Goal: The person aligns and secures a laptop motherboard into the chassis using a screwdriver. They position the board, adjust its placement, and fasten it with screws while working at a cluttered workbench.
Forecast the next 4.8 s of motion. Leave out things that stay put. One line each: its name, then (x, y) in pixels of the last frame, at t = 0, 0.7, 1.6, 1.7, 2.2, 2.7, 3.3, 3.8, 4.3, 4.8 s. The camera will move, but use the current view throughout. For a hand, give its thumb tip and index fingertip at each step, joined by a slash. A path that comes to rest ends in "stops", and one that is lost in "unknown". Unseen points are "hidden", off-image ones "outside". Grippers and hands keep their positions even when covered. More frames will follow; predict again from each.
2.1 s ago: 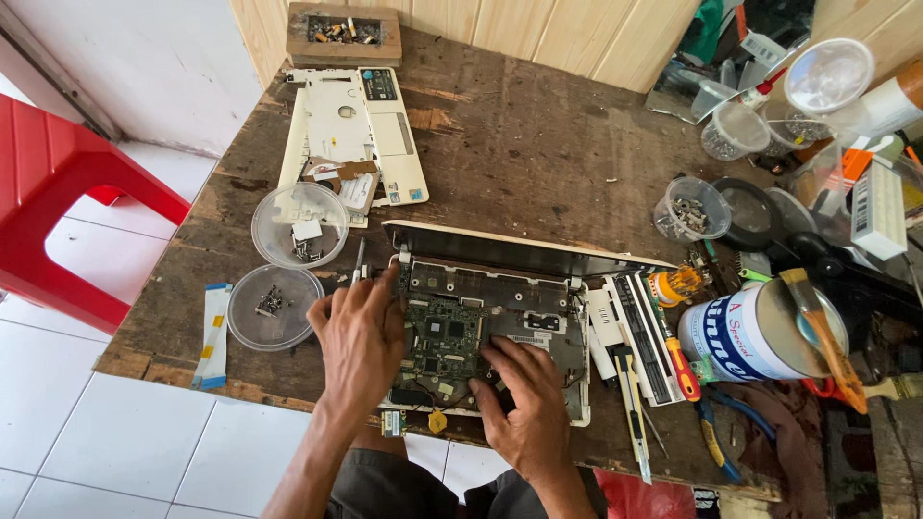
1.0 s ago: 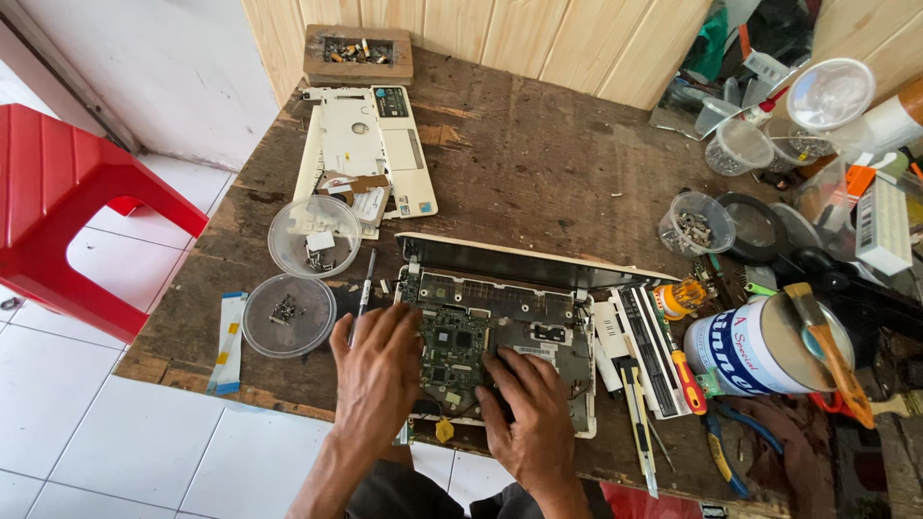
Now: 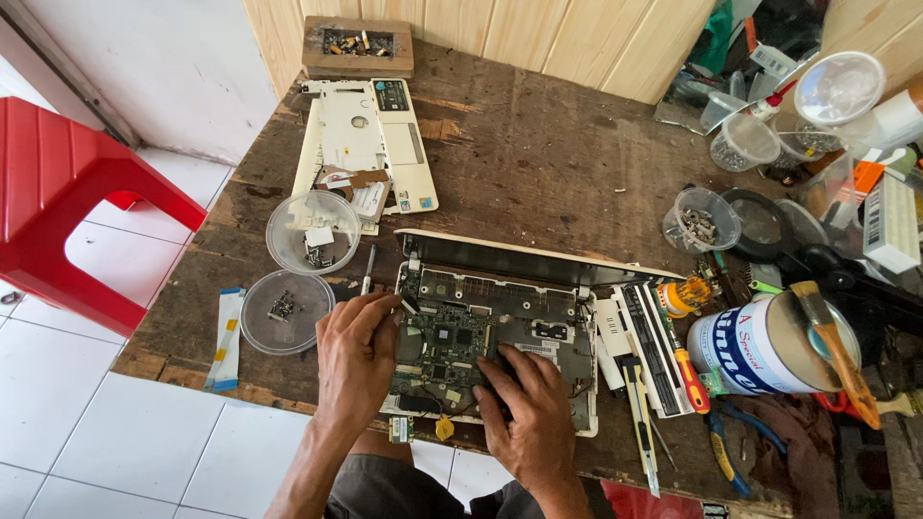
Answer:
left hand: (397, 318)/(403, 300) (411, 310)/(413, 297) (453, 381)/(469, 351) (453, 378)/(469, 350) (469, 378)/(479, 336) (469, 371)/(479, 337) (461, 378)/(478, 341) (444, 385)/(460, 348) (394, 402)/(394, 361) (453, 392)/(468, 360)
right hand: (477, 389)/(481, 359) (477, 390)/(481, 360) (488, 381)/(488, 357) (489, 380)/(489, 355) (491, 382)/(490, 353) (487, 385)/(489, 354) (487, 386)/(483, 352) (486, 385)/(489, 350) (526, 382)/(517, 359) (524, 393)/(500, 366)

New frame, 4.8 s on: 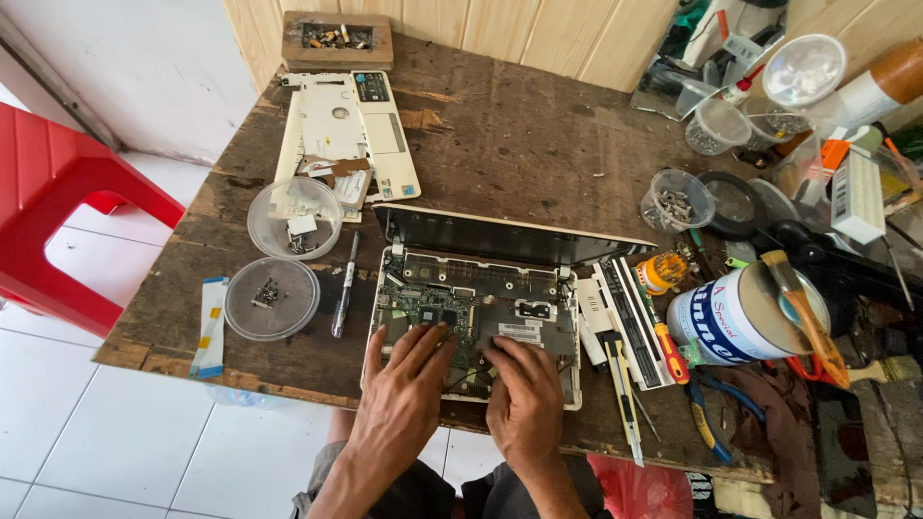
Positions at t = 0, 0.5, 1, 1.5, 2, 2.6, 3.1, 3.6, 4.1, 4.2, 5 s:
left hand: (439, 371)/(453, 338) (441, 369)/(454, 347) (439, 369)/(451, 342) (425, 361)/(434, 358) (430, 364)/(443, 351) (423, 360)/(440, 356) (441, 362)/(447, 351) (425, 367)/(439, 364) (420, 379)/(425, 359) (382, 369)/(394, 346) (296, 331)/(268, 289)
right hand: (509, 370)/(484, 343) (502, 368)/(489, 345) (482, 371)/(481, 348) (483, 370)/(478, 350) (484, 371)/(476, 351) (481, 369)/(476, 348) (481, 371)/(479, 348) (487, 374)/(474, 357) (479, 375)/(467, 355) (480, 377)/(471, 353) (484, 372)/(476, 349)

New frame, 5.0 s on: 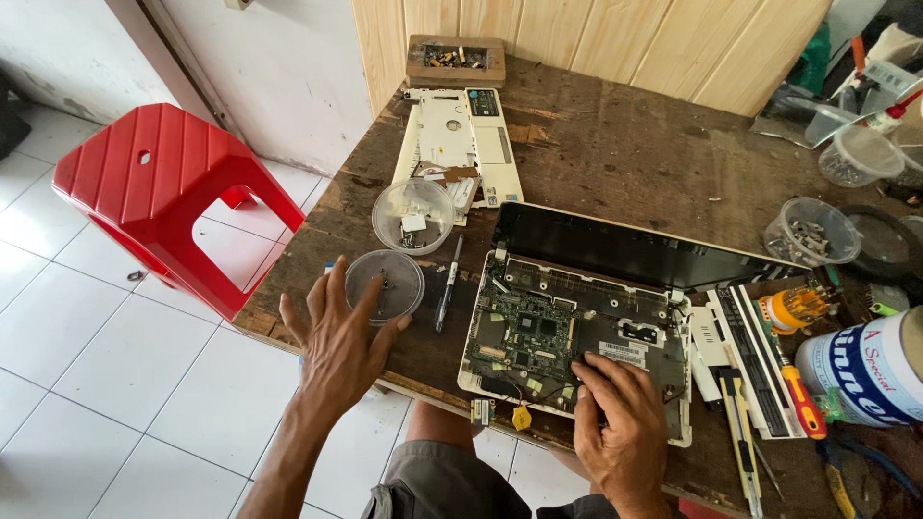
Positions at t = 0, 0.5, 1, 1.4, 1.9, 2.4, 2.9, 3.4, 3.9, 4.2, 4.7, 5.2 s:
tiny metal screw: hidden hidden hidden hidden hidden hidden hidden hidden (388, 289) (389, 294) (377, 294) (403, 317)
left hand: (404, 320)/(382, 278) (400, 323)/(374, 285) (405, 318)/(375, 272) (408, 324)/(390, 287) (402, 320)/(392, 294) (382, 305)/(393, 297) (378, 294)/(388, 293) (385, 287)/(379, 288) (390, 293)/(389, 292) (390, 304)/(392, 290) (372, 300)/(371, 297) (396, 324)/(395, 322)
right hand: (583, 388)/(576, 364) (581, 389)/(576, 363) (584, 388)/(575, 364) (584, 387)/(575, 364) (580, 389)/(577, 364) (584, 388)/(579, 363) (580, 389)/(578, 362) (586, 389)/(583, 361) (602, 384)/(596, 361) (632, 404)/(626, 381) (828, 484)/(841, 455) (808, 420)/(833, 400)

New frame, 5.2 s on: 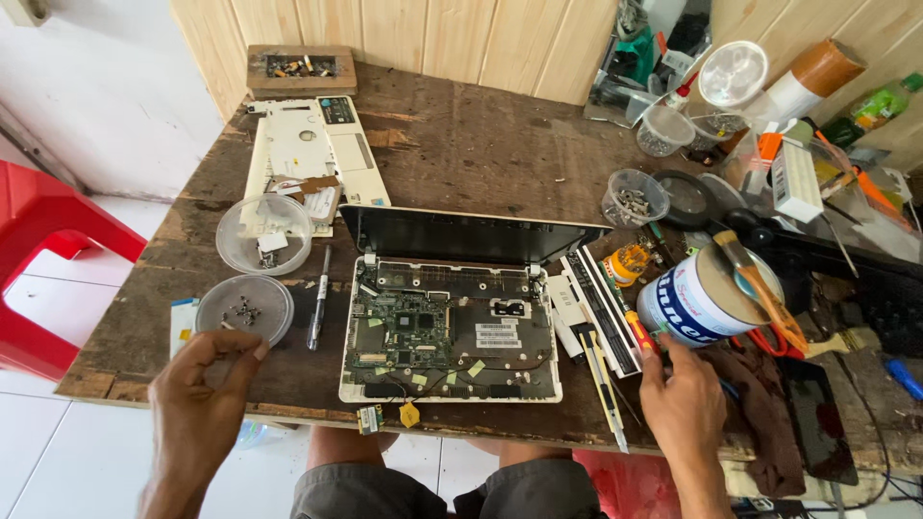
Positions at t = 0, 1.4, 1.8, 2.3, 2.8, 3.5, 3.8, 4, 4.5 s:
red and yellow screwdriver: (640, 336) (467, 358) (468, 373) stops
tiny metal screw: (265, 342) (399, 355) (411, 362) (387, 344) (391, 346) (400, 349) (411, 352) (412, 354) (415, 358)
left hand: (258, 351)/(256, 349) (395, 364)/(396, 358) (409, 360)/(408, 365) (380, 353)/(393, 349) (383, 357)/(385, 339) (392, 354)/(404, 354) (405, 355)/(415, 358) stops
right hand: (648, 355)/(664, 334) (474, 365)/(473, 355) (474, 377)/(471, 360) stops

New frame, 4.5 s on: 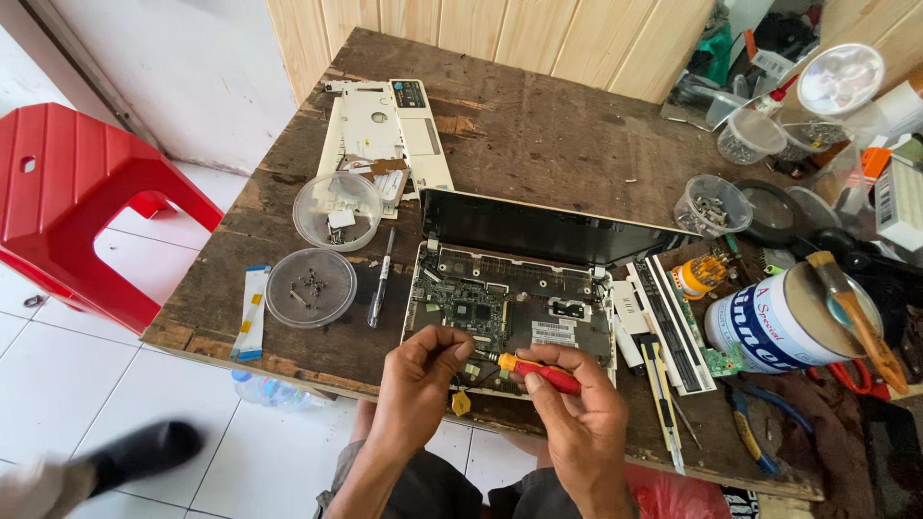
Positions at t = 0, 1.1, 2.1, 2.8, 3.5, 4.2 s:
red and yellow screwdriver: (534, 369) (540, 367) (535, 374) (533, 371) (563, 353) (544, 357)
tiny metal screw: (473, 347) (480, 348) (467, 338) (473, 340) (506, 333) hidden
left hand: (467, 347)/(472, 353) (474, 347)/(479, 351) (459, 341)/(453, 316) (467, 342)/(459, 315) (470, 354)/(470, 329) (493, 381)/(491, 360)
right hand: (531, 378)/(530, 352) (540, 373)/(538, 345) (533, 387)/(536, 361) (532, 382)/(531, 355) (561, 367)/(557, 340) (539, 362)/(526, 336)

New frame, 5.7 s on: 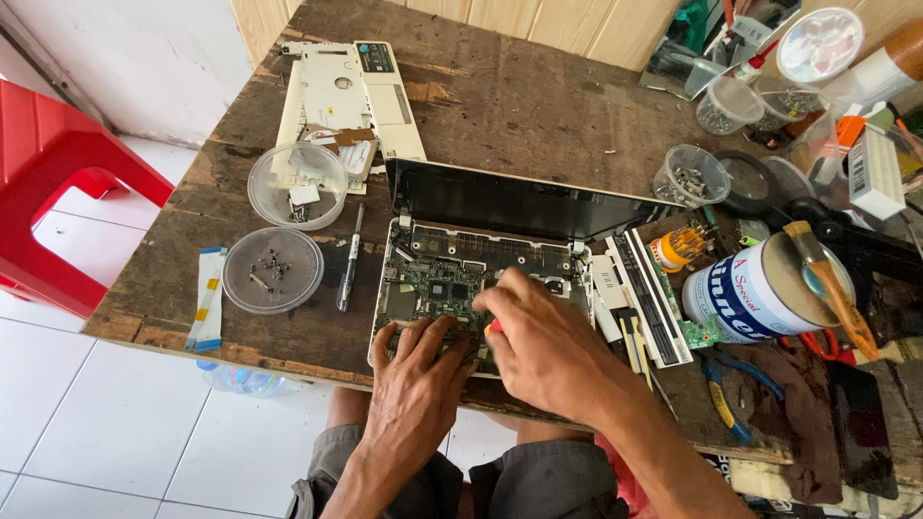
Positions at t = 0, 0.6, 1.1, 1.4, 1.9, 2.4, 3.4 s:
red and yellow screwdriver: (495, 329) (491, 329) (498, 324) (496, 325) (494, 326) (528, 318) (502, 377)
right hand: (486, 337)/(480, 314) (466, 328)/(498, 311) (492, 334)/(489, 313) (493, 336)/(485, 321) (492, 336)/(490, 322) (511, 324)/(518, 317) (507, 385)/(495, 371)

